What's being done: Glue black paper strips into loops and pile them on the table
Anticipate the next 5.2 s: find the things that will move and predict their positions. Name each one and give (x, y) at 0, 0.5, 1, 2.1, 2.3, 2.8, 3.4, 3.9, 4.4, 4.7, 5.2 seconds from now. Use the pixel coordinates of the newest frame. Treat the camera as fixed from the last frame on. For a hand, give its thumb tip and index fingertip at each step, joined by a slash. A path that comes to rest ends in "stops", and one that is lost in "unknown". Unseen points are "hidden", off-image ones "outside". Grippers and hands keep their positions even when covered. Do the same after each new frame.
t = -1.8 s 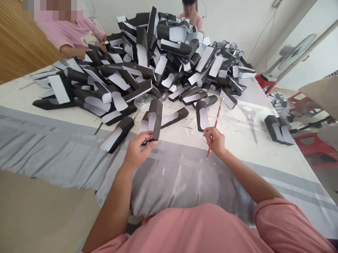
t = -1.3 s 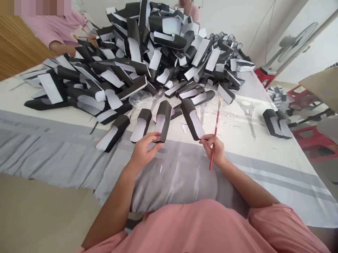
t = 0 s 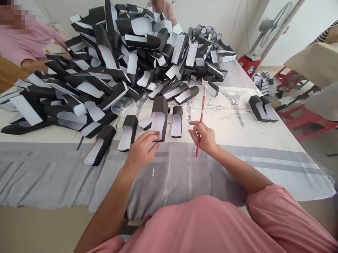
red glue brush: (201, 118) (200, 122) (150, 112) (205, 114) (204, 115) (206, 115) (206, 114) (180, 120) (205, 114) (208, 117) (196, 126)
black and white paper slipper: (159, 119) (143, 135) (124, 134) (146, 140) stops
black and white paper slipper: (177, 122) (177, 122) (177, 122) (177, 122) (177, 122) (177, 122) (177, 122) (169, 122) (161, 124) (156, 124) (156, 124)
black and white paper slipper: (149, 120) (149, 120) (154, 117) (143, 109) (148, 107) (145, 110) stops
black and white paper slipper: (187, 94) (187, 94) (187, 94) (187, 94) (187, 94) (187, 94) (181, 88) (136, 77) (175, 105) (189, 120) (189, 119)
black and white paper slipper: (176, 91) (176, 91) (176, 91) (176, 91) (176, 91) (179, 90) (171, 86) (123, 82) (160, 108) (177, 120) (171, 121)
left hand: (160, 141)/(159, 142) (149, 153)/(150, 153) (139, 152)/(139, 152) (145, 124)/(146, 123) (148, 118)/(147, 117) (174, 103)/(179, 98) (168, 99)/(171, 98) (130, 107)/(132, 107) (165, 128)/(168, 130) (184, 136)/(187, 131) (173, 138)/(173, 139)
right hand: (191, 130)/(193, 134) (190, 131)/(192, 133) (157, 120)/(152, 121) (194, 122)/(197, 124) (194, 122)/(197, 124) (196, 120)/(199, 123) (196, 120)/(200, 123) (173, 129)/(173, 126) (192, 113)/(196, 114) (196, 121)/(202, 120) (189, 137)/(191, 134)

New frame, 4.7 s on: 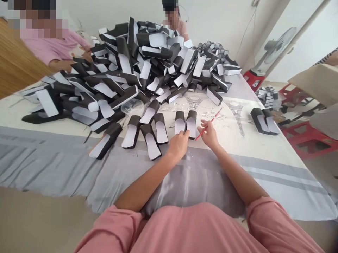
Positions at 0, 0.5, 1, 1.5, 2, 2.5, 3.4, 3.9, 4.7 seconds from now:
red glue brush: (209, 123) (197, 131) (211, 126) (210, 126) (205, 126) (217, 127) (217, 114) (216, 117) (205, 121)
black and white paper slipper: (191, 124) (191, 124) (190, 113) (190, 115) (191, 124) stops
black and white paper slipper: (180, 124) (174, 124) (170, 123) (171, 122) (173, 122) (173, 121) (173, 120) (174, 121) (176, 121)
left hand: (185, 139)/(188, 135) (174, 140)/(174, 141) (175, 140)/(176, 140) (176, 139)/(176, 140) (176, 139)/(175, 142) (175, 139)/(177, 140) (181, 134)/(179, 132) (180, 134)/(178, 128) (179, 136)/(178, 128)
right hand: (198, 127)/(203, 126) (189, 141)/(191, 139) (199, 132)/(207, 135) (198, 132)/(205, 135) (200, 136)/(197, 129) (213, 119)/(211, 120) (200, 109)/(203, 115) (200, 113)/(203, 118) (192, 120)/(194, 123)

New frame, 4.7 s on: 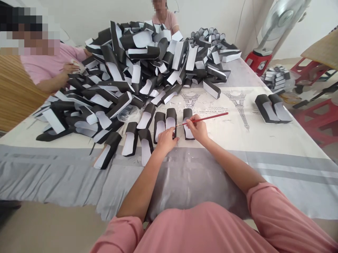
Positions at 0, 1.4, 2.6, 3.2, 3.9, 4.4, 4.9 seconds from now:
red glue brush: (201, 119) (175, 104) (202, 128) (196, 130) (193, 133) (192, 134) (190, 123)
black and white paper slipper: (188, 124) (190, 128) (187, 125) (186, 125) (183, 124) (183, 124) (195, 127)
black and white paper slipper: (171, 122) (167, 124) (167, 122) (168, 122) (172, 121) (172, 122) (184, 116)
left hand: (177, 138)/(176, 129) (186, 141)/(192, 141) (175, 130)/(177, 128) (172, 130)/(177, 129) (181, 133)/(179, 127) (178, 130)/(178, 129) (181, 125)/(184, 127)
right hand: (187, 120)/(190, 123) (175, 117)/(176, 118) (203, 123)/(202, 123) (194, 129)/(198, 129) (189, 134)/(191, 134) (188, 134)/(191, 134) (189, 121)/(185, 125)

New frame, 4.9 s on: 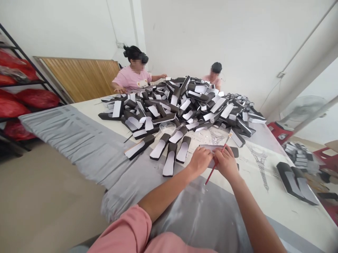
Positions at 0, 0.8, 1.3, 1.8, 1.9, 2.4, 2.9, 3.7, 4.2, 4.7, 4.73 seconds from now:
red glue brush: (219, 157) (222, 153) (222, 155) (223, 156) (223, 156) (216, 153) (211, 149) stops
black and white paper slipper: (222, 163) (215, 156) (215, 158) (217, 159) (217, 160) (214, 156) (212, 154) (215, 157) (218, 157) stops
black and white paper slipper: (218, 150) (221, 145) (220, 145) (223, 147) (223, 147) (221, 145) (217, 143) (218, 145) (219, 145) stops
left hand: (209, 156)/(210, 159) (211, 145)/(211, 140) (211, 146)/(210, 128) (215, 148)/(215, 130) (213, 147)/(215, 129) (202, 141)/(204, 126) (204, 142)/(203, 127) (211, 144)/(208, 129) (212, 145)/(210, 129) (214, 147)/(212, 131) (214, 148)/(212, 131)
right hand: (218, 155)/(214, 157) (218, 152)/(214, 156) (217, 152)/(215, 158) (219, 152)/(220, 160) (218, 152)/(220, 160) (213, 148)/(213, 153) (208, 145)/(210, 150) stops

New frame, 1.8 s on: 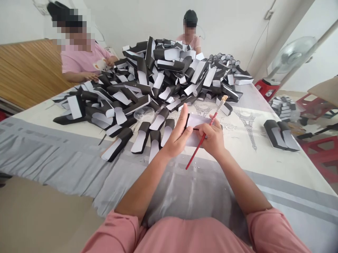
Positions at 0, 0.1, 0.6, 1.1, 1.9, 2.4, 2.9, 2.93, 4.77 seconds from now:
red glue brush: (206, 132) (206, 133) (198, 130) (193, 127) (194, 127) (195, 126) (195, 128) (194, 128) (247, 123)
black and white paper slipper: (199, 138) (198, 139) (197, 135) (195, 132) (198, 135) (201, 135) (204, 135) (203, 135) (221, 125)
black and white paper slipper: (201, 123) (201, 123) (200, 121) (197, 119) (197, 121) (199, 121) (202, 122) (202, 122) (211, 111)
left hand: (191, 127)/(189, 103) (189, 127)/(188, 103) (176, 122)/(177, 102) (180, 122)/(178, 103) (189, 123)/(185, 104) (190, 123)/(186, 104) (194, 125)/(190, 106) (194, 125)/(190, 106) (203, 129)/(197, 121)
right hand: (201, 129)/(203, 137) (201, 129)/(203, 137) (194, 125)/(196, 131) (190, 123)/(193, 128) (187, 123)/(188, 129) (189, 123)/(192, 129) (189, 123)/(191, 129) (189, 123)/(191, 129) (238, 102)/(228, 109)

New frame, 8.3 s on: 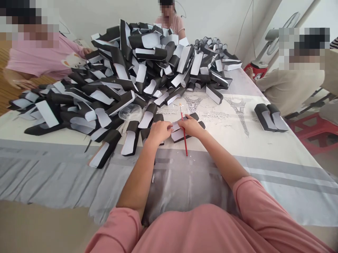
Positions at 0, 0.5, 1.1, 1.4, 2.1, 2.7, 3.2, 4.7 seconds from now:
red glue brush: (184, 129) (183, 129) (188, 116) (183, 128) (182, 126) (192, 129) (194, 134) (189, 123)
black and white paper slipper: (188, 131) (189, 131) (184, 125) (188, 129) (189, 126) (148, 108) (143, 111) (132, 100)
black and white paper slipper: (184, 122) (185, 122) (176, 115) (181, 120) (184, 114) (164, 97) (167, 97) (156, 89)
left hand: (171, 129)/(172, 128) (176, 131)/(175, 131) (174, 127)/(175, 129) (175, 131)/(176, 133) (177, 124)/(177, 127) (164, 110)/(174, 105) (163, 105)/(178, 100) (149, 99)/(173, 97)
right hand: (185, 126)/(181, 129) (184, 127)/(180, 130) (181, 116)/(182, 118) (184, 126)/(181, 129) (180, 120)/(178, 127) (177, 119)/(180, 102) (181, 119)/(180, 100) (169, 131)/(169, 108)

